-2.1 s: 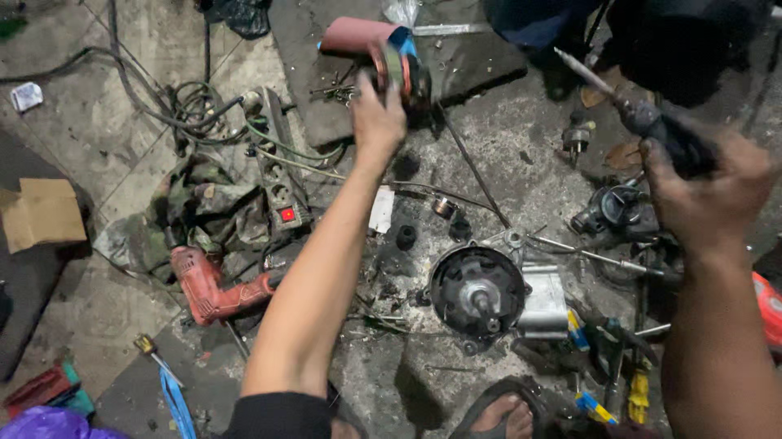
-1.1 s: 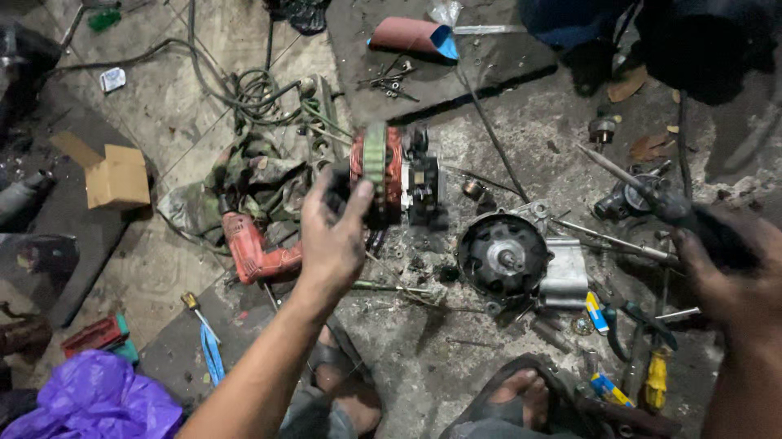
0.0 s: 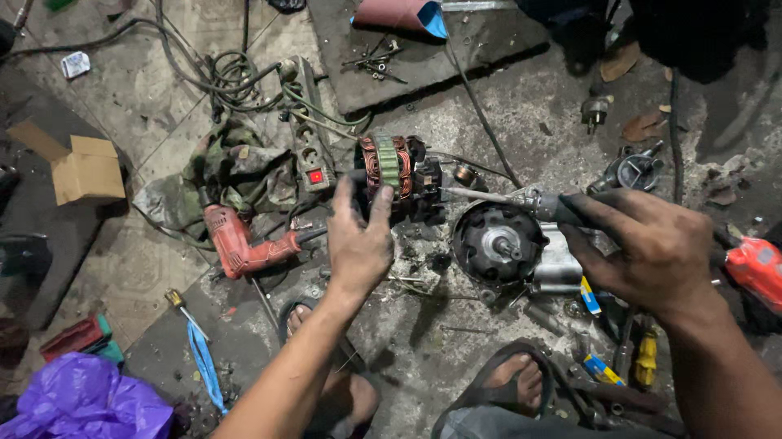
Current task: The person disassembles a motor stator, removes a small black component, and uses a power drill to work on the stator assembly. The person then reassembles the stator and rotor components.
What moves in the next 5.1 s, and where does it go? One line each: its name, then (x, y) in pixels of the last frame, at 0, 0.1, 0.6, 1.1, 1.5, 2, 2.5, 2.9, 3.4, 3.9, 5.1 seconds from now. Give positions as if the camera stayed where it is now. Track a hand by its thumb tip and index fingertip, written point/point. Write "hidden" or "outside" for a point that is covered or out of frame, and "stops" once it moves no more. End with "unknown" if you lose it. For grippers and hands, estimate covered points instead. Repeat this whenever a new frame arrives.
copper-wound stator assembly: (395, 177) (395, 177) (397, 176) (396, 172) (398, 168) (393, 154) (397, 147) (398, 141) (433, 11) (438, 24) (246, 374)
soldering iron: (538, 204) (537, 203) (538, 206) (534, 206) (534, 203) (528, 203) (527, 195) (529, 193) (610, 127) (657, 154) (586, 172)
left hand: (388, 188)/(346, 173) (389, 191)/(358, 175) (392, 191)/(366, 172) (392, 189)/(352, 173) (394, 188)/(364, 171) (406, 181)/(377, 161) (407, 171)/(384, 153) (409, 165)/(391, 150) (428, 52)/(412, 33) (428, 43)/(392, 18) (217, 409)/(216, 373)
right hand: (563, 226)/(571, 198) (562, 229)/(569, 200) (562, 233)/(567, 201) (558, 232)/(566, 200) (557, 225)/(564, 198) (547, 233)/(552, 204) (552, 220)/(553, 195) (551, 215)/(556, 194) (631, 162)/(647, 131) (671, 185)/(694, 162) (568, 174)/(580, 150)

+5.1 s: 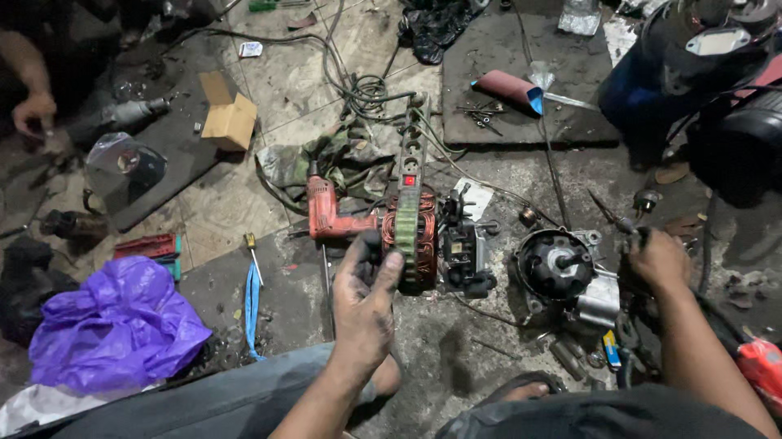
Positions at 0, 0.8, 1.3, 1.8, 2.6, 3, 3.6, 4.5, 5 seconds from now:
copper-wound stator assembly: (422, 241) (368, 314) (300, 327) (290, 350) (336, 363) (342, 357) (351, 354) (389, 276) (387, 172)
left hand: (399, 254)/(396, 238) (304, 281)/(320, 281) (241, 311)/(266, 309) (272, 365)/(262, 363) outside/(291, 427) (261, 422)/(269, 400) (231, 366)/(287, 354) (338, 167)/(346, 236) (352, 47)/(377, 115)
right hand: (623, 234)/(635, 220) (555, 202)/(557, 136) (394, 258)/(398, 209) (389, 356)/(354, 257) (407, 393)/(351, 286) (432, 393)/(375, 280) (430, 399)/(377, 286) (466, 266)/(469, 254) (599, 286)/(613, 249)

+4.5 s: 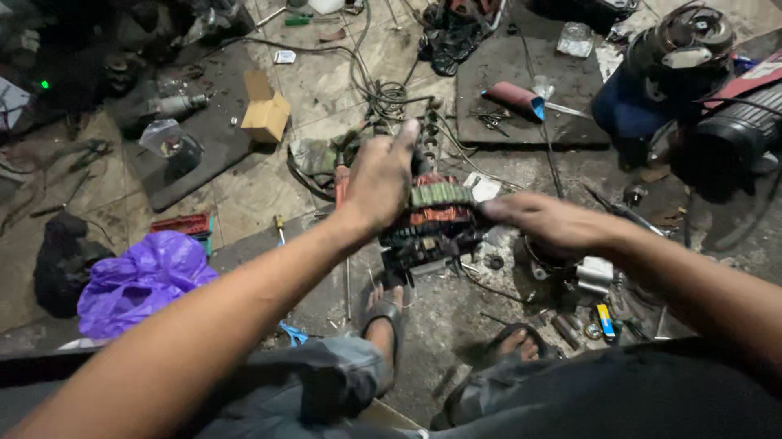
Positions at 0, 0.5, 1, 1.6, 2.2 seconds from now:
copper-wound stator assembly: (434, 217) (443, 128) (461, 105) (454, 119) (480, 115)
left hand: (411, 121)/(405, 181) (427, 38)/(435, 90) (444, 21)/(447, 71) (414, 51)/(432, 69) (444, 57)/(480, 71)
right hand: (493, 211)/(491, 211) (594, 232)/(605, 204) (626, 219)/(632, 198) (524, 146)/(530, 81) (513, 156)/(538, 70)

